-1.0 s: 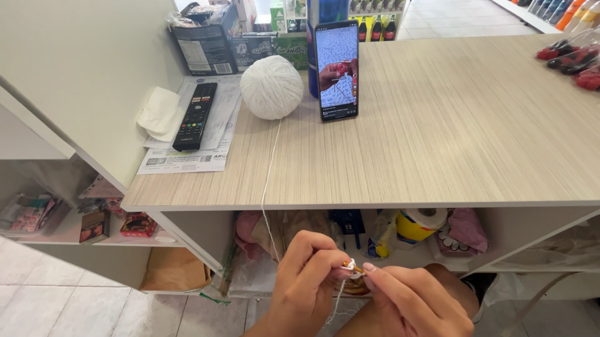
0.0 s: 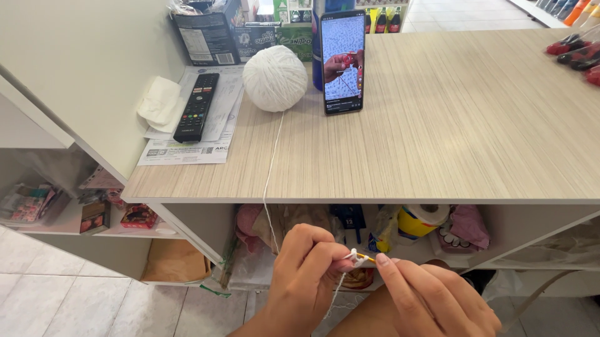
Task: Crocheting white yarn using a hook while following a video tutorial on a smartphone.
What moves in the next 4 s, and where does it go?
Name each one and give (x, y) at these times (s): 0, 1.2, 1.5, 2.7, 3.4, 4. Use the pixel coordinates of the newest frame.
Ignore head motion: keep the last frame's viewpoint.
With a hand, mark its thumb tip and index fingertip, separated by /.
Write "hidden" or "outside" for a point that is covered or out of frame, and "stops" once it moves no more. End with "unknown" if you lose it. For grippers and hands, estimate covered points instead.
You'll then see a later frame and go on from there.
gold crochet hook: (367, 258) (368, 267) (367, 268) (363, 268) (352, 268) (346, 268)
small white crochet piece: (355, 258) (355, 267) (357, 268) (362, 274) (359, 269) (350, 275)
left hand: (346, 257)/(345, 255) (343, 252)/(351, 265) (347, 252)/(353, 267) (368, 288)/(354, 232) (363, 283)/(365, 255) (352, 272)/(361, 258)
right hand: (407, 263)/(380, 256) (417, 266)/(379, 266) (397, 268)/(379, 264) (377, 282)/(371, 271) (366, 276)/(358, 268) (355, 276)/(356, 273)

